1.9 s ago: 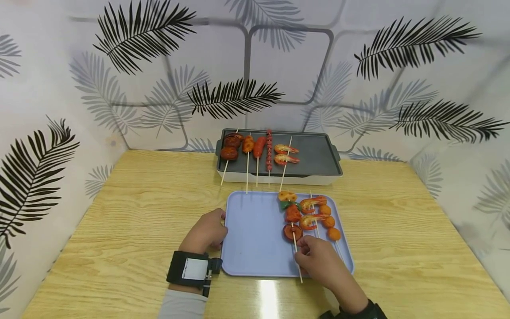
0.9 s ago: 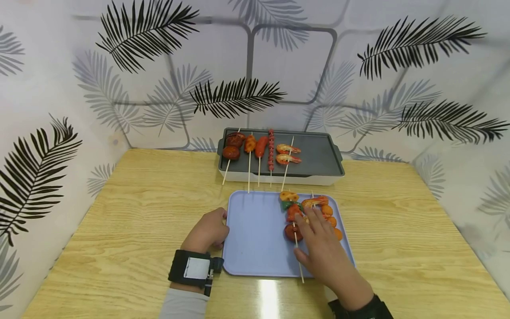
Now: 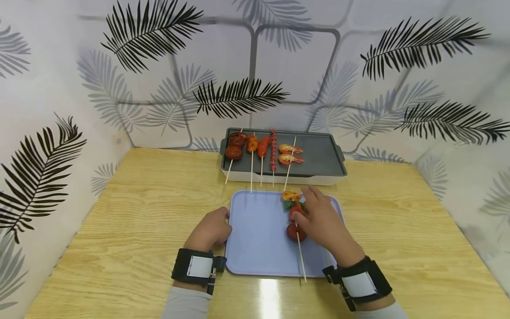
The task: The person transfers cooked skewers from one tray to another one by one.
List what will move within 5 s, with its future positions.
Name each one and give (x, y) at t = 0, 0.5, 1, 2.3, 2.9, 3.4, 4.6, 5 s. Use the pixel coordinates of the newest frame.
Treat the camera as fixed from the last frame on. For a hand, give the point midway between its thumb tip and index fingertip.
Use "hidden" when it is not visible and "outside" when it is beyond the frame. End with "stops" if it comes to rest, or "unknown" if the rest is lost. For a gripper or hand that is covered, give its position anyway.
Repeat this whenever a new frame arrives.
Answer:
shrimp skewer: (291, 156) (291, 156) (291, 156) (290, 154) (294, 152) (295, 153) (299, 155) (298, 166)
right hand: (296, 197) (295, 180) (290, 177) (285, 178) (287, 180) (289, 183) (293, 191) (293, 202)

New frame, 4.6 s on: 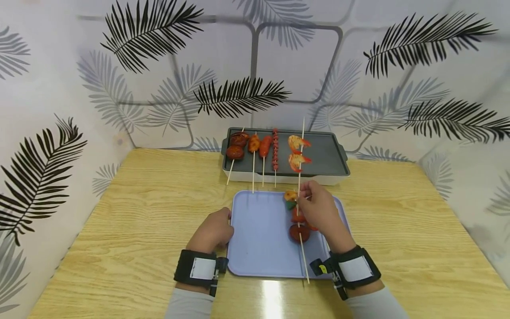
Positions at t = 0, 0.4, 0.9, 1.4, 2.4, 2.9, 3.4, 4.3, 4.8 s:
shrimp skewer: (301, 155) (300, 165) (299, 180) (300, 185) (292, 206) (284, 211) (283, 215) stops
right hand: (296, 191) (296, 202) (296, 216) (299, 222) (294, 240) (289, 244) (289, 244) (290, 233) (324, 219)

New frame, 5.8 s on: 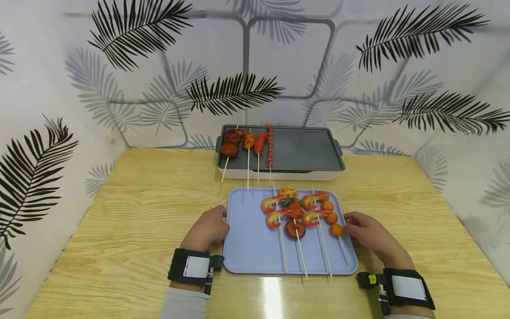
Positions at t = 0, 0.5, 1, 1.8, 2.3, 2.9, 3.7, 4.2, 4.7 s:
left hand: (229, 216) (230, 216) (230, 215) (279, 189) (281, 184) (279, 175) (276, 175) (271, 175) (269, 175)

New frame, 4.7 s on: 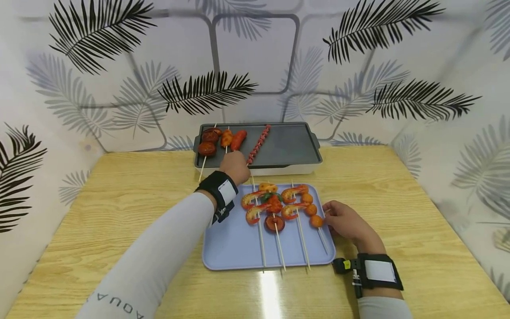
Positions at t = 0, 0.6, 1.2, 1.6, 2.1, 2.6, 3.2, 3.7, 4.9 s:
thin skewer of small red meat pieces: (256, 150) (256, 136) (262, 133) (260, 137) (258, 153) (248, 168) (244, 184) (242, 206) (241, 217)
left hand: (246, 172) (249, 169) (249, 170) (247, 178) (243, 193) (239, 210) (238, 225) (237, 240) (238, 249)

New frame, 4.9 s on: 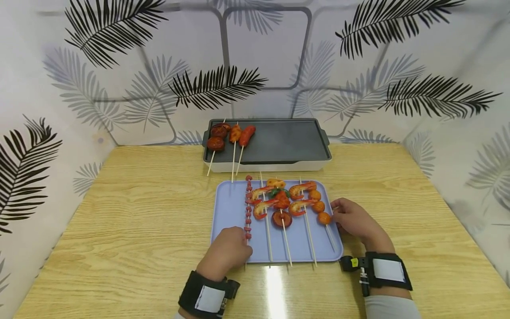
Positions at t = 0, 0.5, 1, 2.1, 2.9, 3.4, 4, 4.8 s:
left hand: (246, 244) (250, 243) (250, 244) (249, 194) (249, 178) (251, 167) (245, 156) (247, 155)

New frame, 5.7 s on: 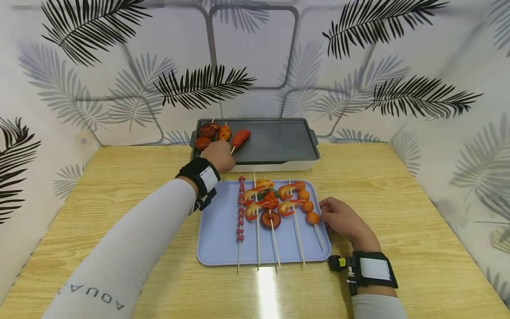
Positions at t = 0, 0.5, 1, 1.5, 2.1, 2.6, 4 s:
red sausage skewer: (239, 140) (239, 132) (241, 128) (241, 123) (241, 126) (238, 131) (235, 177)
left hand: (233, 162) (233, 160) (236, 157) (238, 155) (240, 157) (239, 163) (235, 207)

